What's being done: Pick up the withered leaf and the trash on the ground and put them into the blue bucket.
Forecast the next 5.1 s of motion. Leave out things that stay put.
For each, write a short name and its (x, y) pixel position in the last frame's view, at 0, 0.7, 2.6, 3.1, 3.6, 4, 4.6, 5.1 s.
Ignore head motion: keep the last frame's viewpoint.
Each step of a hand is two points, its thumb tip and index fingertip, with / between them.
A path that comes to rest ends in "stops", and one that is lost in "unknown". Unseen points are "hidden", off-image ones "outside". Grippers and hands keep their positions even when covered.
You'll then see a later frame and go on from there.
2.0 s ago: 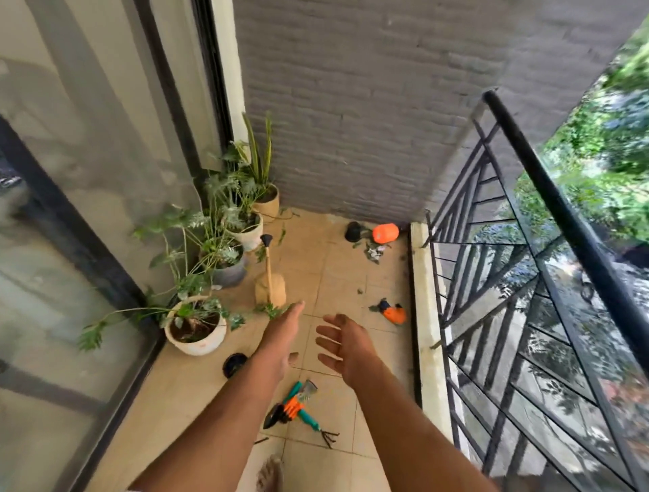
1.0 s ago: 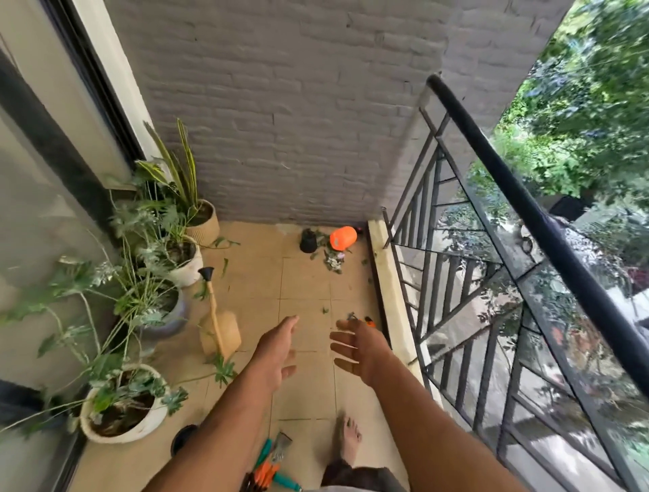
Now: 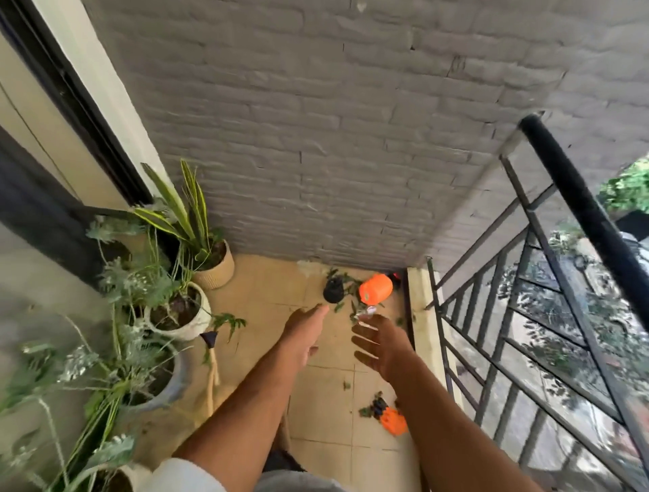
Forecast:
orange pump sprayer: (376, 289) (376, 289) (308, 277) (289, 288) (270, 299) (291, 304) stops
small black pot: (334, 290) (334, 290) (292, 285) (285, 287) (278, 290) (272, 293) hidden hidden
left hand: (326, 304)/(322, 316) (351, 257)/(344, 259) (288, 296)/(288, 283) unknown
right hand: (367, 320)/(355, 321) (392, 270)/(386, 268) (304, 281)/(330, 270) unknown

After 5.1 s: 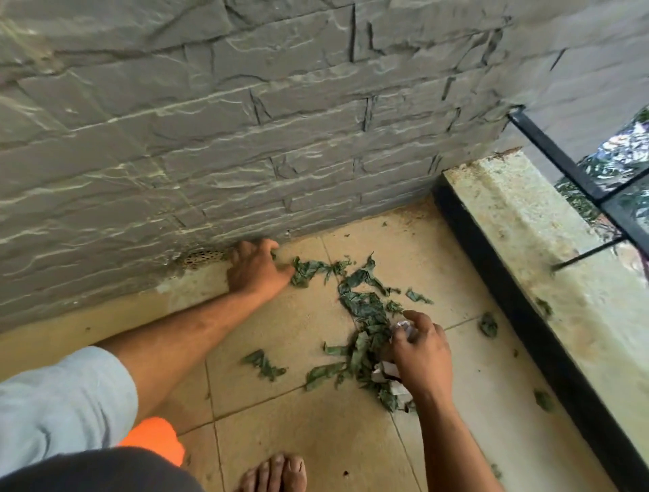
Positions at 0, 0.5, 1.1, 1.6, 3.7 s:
bunch of withered leaves and paper scraps: (367, 327) (368, 327) (386, 359) (361, 393) (361, 377)
left hand: (291, 268)/(274, 248) (336, 308)/(350, 274) (382, 276)/(375, 252) (389, 363)/(385, 357) (303, 358)/(318, 327)
right hand: (401, 324)/(407, 312) (390, 335)/(394, 313) (471, 323)/(487, 312) (403, 347)/(399, 340) outside

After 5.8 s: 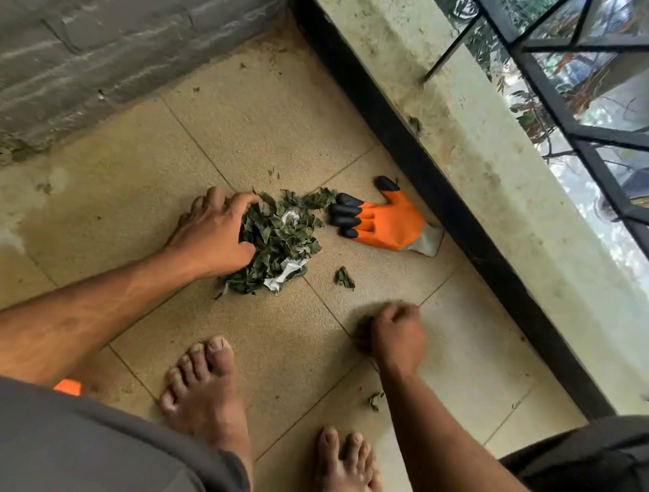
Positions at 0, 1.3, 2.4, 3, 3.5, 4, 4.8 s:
orange and black gardening glove: (387, 220) (416, 215) (418, 223) stops
bunch of withered leaves and paper scraps: (276, 241) (279, 242) (269, 255) (256, 188) (239, 185) (221, 182) (171, 194)
left hand: (249, 248)/(253, 195) (254, 310)/(247, 203) (250, 248)/(263, 229) (254, 181)/(257, 192) unknown
right hand: (394, 305)/(395, 312) (365, 229)/(353, 205) (266, 256)/(283, 238) (266, 169)/(269, 200) unknown

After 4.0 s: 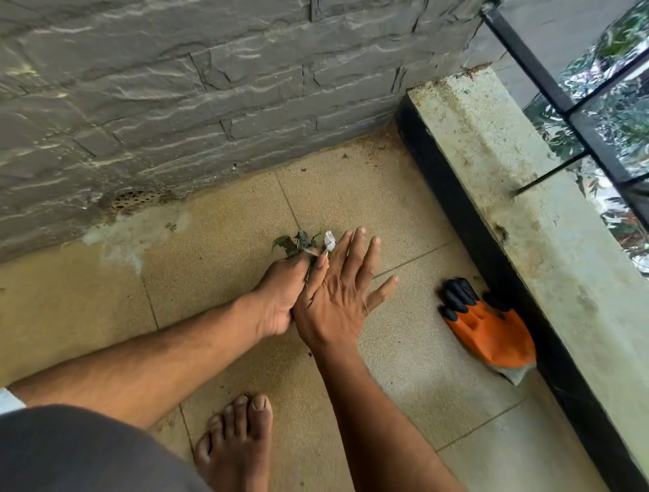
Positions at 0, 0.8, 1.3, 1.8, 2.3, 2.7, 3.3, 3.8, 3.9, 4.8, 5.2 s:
bunch of withered leaves and paper scraps: (306, 252) (263, 253) (249, 246) (245, 253) (267, 276) (271, 277) (268, 268) hidden hidden hidden hidden
left hand: (318, 246)/(332, 261) (276, 230)/(284, 237) (257, 216)/(270, 221) (256, 229)/(270, 241) (284, 254)/(288, 264) (291, 261)/(291, 272) (285, 249)/(285, 262) unknown
right hand: (326, 257)/(360, 232) (286, 322)/(306, 280) (277, 294)/(293, 256) (324, 331)/(312, 308) (348, 260)/(334, 259) (346, 258)/(343, 260) (347, 294)/(348, 279) outside unknown

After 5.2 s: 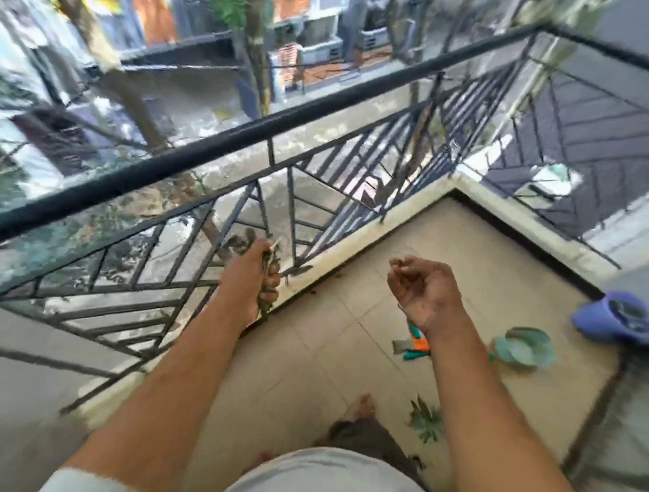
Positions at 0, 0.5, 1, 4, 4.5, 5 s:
bunch of withered leaves and paper scraps: (264, 264) (354, 221) (333, 225) hidden (342, 279) (373, 211)
small withered leaf bits: (339, 274) (339, 274) (339, 274) (331, 299) (360, 289) (387, 236)
left hand: (271, 243)/(272, 257) (356, 204)/(360, 214) (336, 212)/(339, 218) unknown
right hand: (400, 276)/(401, 263) (471, 257)/(463, 251) (406, 247)/(405, 244) (337, 300)/(337, 303) (362, 280)/(360, 279) (394, 221)/(392, 219)

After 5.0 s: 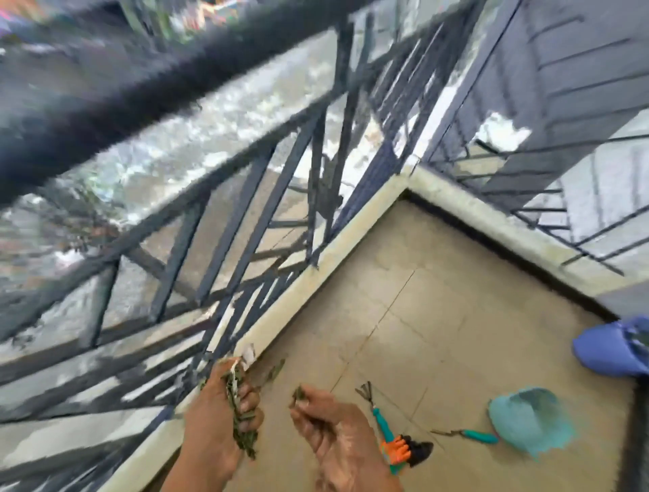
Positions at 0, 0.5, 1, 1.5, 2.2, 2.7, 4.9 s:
bunch of withered leaves and paper scraps: (241, 398) (378, 367) (640, 274) (637, 137) outside outside outside
small withered leaf bits: (298, 395) (581, 439) outside outside outside outside hidden
left hand: (238, 360)/(238, 377) (358, 292)/(383, 332) (611, 195)/outside (626, 100)/outside outside outside outside
right hand: (294, 420)/(291, 405) (503, 427)/(484, 385) outside outside outside outside outside

